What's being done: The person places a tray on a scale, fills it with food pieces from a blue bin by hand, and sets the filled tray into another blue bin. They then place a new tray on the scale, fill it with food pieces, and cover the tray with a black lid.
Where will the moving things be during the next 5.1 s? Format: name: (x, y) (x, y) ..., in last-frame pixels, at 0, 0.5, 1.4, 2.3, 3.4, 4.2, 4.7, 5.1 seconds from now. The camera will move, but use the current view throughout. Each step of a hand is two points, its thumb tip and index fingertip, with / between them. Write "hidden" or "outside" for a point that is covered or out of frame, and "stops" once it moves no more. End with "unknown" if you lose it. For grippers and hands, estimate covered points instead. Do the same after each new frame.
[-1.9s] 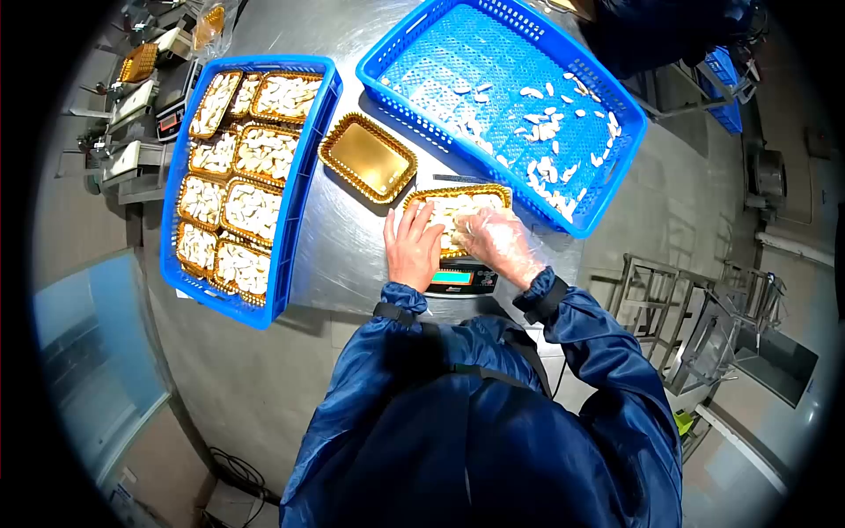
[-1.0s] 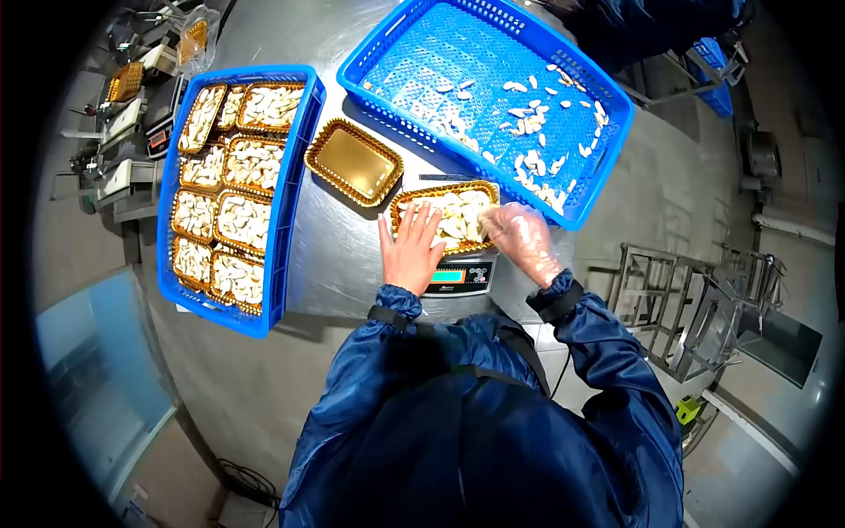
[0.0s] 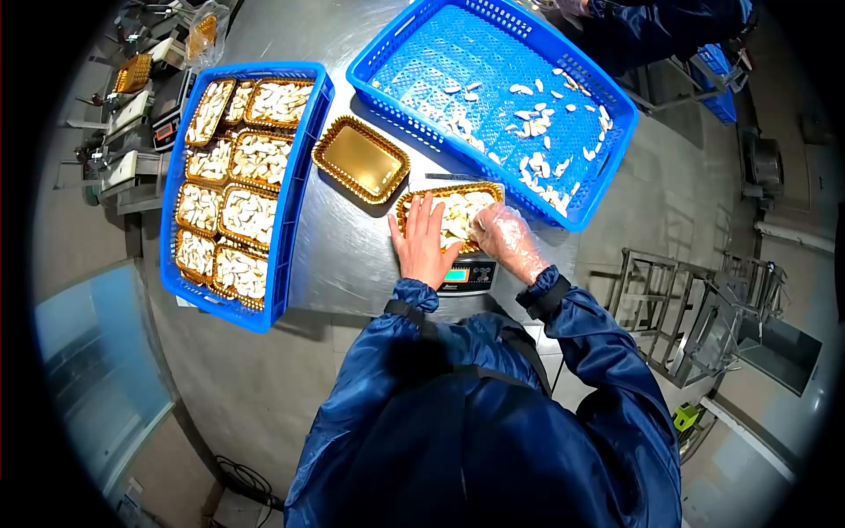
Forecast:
left hand: (457, 239)/(441, 201) (425, 232)/(412, 202) (451, 247)/(445, 212) (436, 224)/(435, 199) (424, 203)/(419, 190) (421, 196)/(417, 189) (407, 212)/(401, 198) (412, 225)/(407, 202)
right hand: (475, 227)/(482, 220) (473, 221)/(476, 223) (467, 210)/(469, 206) (454, 208)/(459, 205) (451, 205)/(461, 206) (451, 202)/(458, 203) (437, 210)/(444, 207) (438, 222)/(439, 218)

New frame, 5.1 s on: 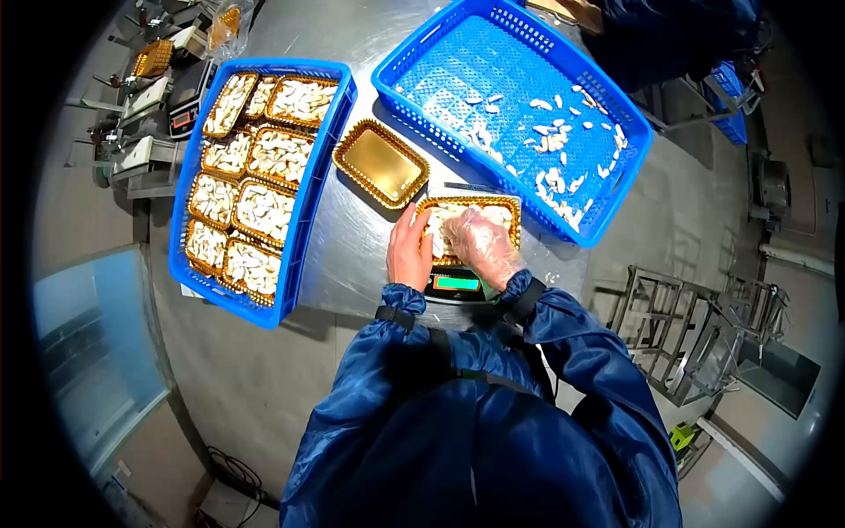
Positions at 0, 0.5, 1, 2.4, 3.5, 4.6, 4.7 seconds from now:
gold tray with black underside: (466, 231) (466, 231) (466, 231) (466, 231) (410, 218) (262, 106) (262, 106)
left hand: (429, 233)/(426, 209) (433, 232)/(435, 204) (453, 236)/(462, 210) (398, 244)/(398, 234) (361, 248)/(361, 245) (223, 261)/(229, 258) (230, 255)/(236, 251)
right hand: (455, 231)/(456, 227) (505, 206)/(500, 203) (495, 229)/(498, 223) (545, 231)/(545, 228) (457, 223)/(462, 227) (286, 70)/(300, 66) (314, 99)/(329, 103)

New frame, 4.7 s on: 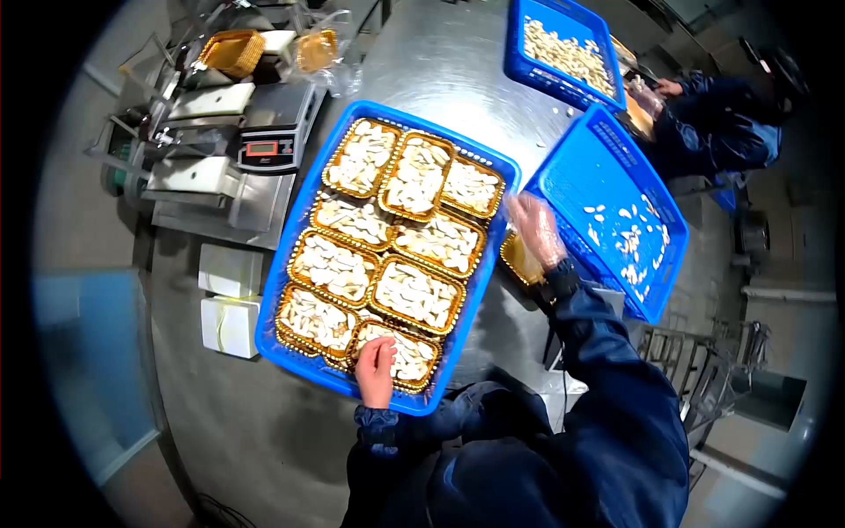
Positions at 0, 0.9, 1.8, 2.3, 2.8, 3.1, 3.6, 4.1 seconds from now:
gold tray with black underside: (520, 256) (538, 255) (577, 335) (603, 337) (622, 344) (626, 345) (618, 347) (616, 344)
left hand: (384, 342)/(387, 337) (518, 329)/(517, 325) (598, 324)/(563, 291) (636, 334)/(611, 296) (647, 343)/(631, 306) unknown
right hand: (510, 198)/(513, 202) (543, 273)/(539, 273) (619, 342)/(602, 345) (636, 350)/(632, 357) (666, 330)/(656, 344) (663, 332)/(657, 345) (661, 334)/(653, 350) (660, 332)/(653, 343)

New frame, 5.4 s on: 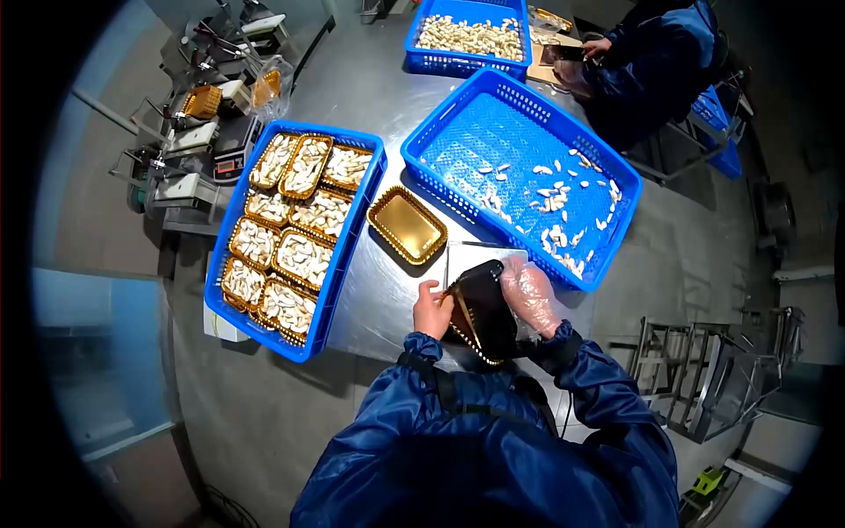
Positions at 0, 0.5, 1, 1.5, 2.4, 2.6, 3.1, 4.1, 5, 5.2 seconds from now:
gold tray with black underside: (486, 306) (445, 247) (446, 264) (460, 242) (469, 301) (470, 291) (473, 287) (477, 285) stops
gold tray with black underside: (462, 321) (419, 276) (424, 283) (394, 261) (406, 226) stops
handful of white food slices: hidden hidden hidden hidden hidden hidden (526, 245) (523, 225) (479, 287) (479, 287)
left hand: (448, 296)/(436, 283) (388, 246)/(385, 239) (407, 243)/(407, 234) (373, 224)/(370, 220) (431, 287)/(422, 279) (433, 296)/(427, 293) (436, 299)/(430, 292) stops
right hand: (506, 267)/(507, 265) (470, 263)/(494, 242) (459, 256)/(471, 230) (471, 234)/(467, 224) (554, 252)/(561, 258) (557, 191)/(562, 193) (554, 250)/(530, 226) (518, 213)/(517, 204) (499, 220)/(508, 208) (499, 222)/(511, 213)

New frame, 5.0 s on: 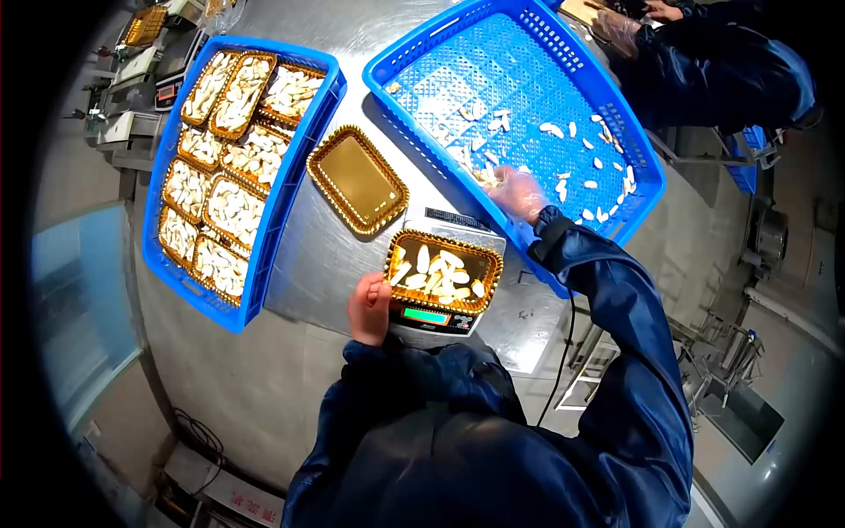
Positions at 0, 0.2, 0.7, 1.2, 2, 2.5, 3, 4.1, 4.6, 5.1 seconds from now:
handful of white food slices: (486, 178) (487, 179) (490, 183) (482, 176) (512, 210) (528, 217) (453, 287) hidden hidden hidden
handful of white food slices: hidden hidden hidden hidden hidden hidden hidden hidden (475, 140) (471, 166)
left hand: (384, 281)/(383, 272) (386, 282)/(382, 272) (385, 281)/(386, 277) (385, 285)/(385, 280) (381, 291)/(382, 285) (382, 289)/(379, 278) (388, 292)/(376, 270) (359, 285)/(354, 270) (349, 286)/(348, 277) (370, 287)/(371, 278)
right hand: (481, 186)/(497, 169) (481, 189)/(499, 177) (486, 192)/(498, 175) (489, 194)/(465, 161) (513, 224)/(502, 210) (517, 230)/(516, 218) (509, 263)/(505, 253) (568, 241)/(572, 227) (494, 158)/(497, 104) (473, 169)/(457, 162)

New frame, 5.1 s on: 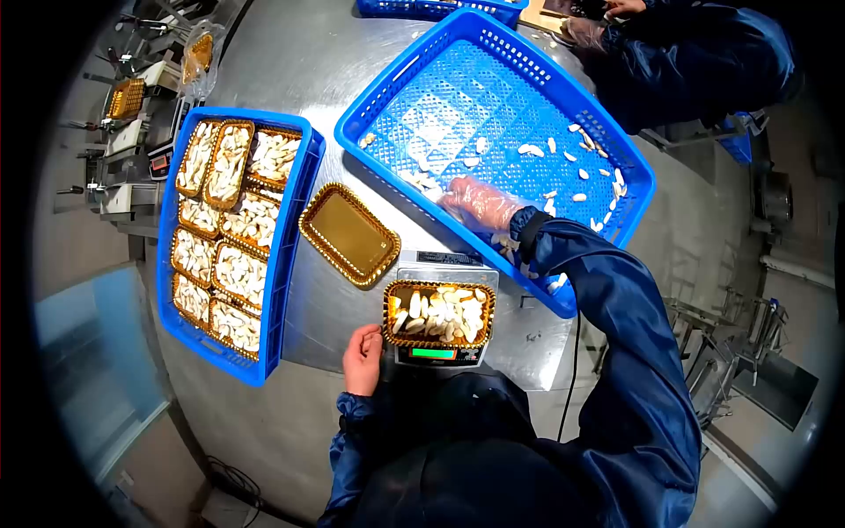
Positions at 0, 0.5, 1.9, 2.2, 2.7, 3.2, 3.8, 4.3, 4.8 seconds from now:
handful of white food slices: (454, 203) (481, 251) hidden hidden hidden hidden hidden hidden hidden
left hand: (374, 333)/(375, 324) (376, 330)/(369, 317) (392, 344)/(393, 336) (403, 345)/(404, 337) (389, 341)/(391, 333) (379, 343)/(384, 335) (376, 342)/(375, 334) stops
right hand: (457, 206)/(440, 202) (472, 261)/(469, 245) (495, 337)/(490, 335) (447, 329)/(460, 320) (462, 336)/(462, 340) (541, 272)/(565, 255) (530, 314)/(523, 315) (473, 338)/(476, 334) (410, 354)/(422, 347)

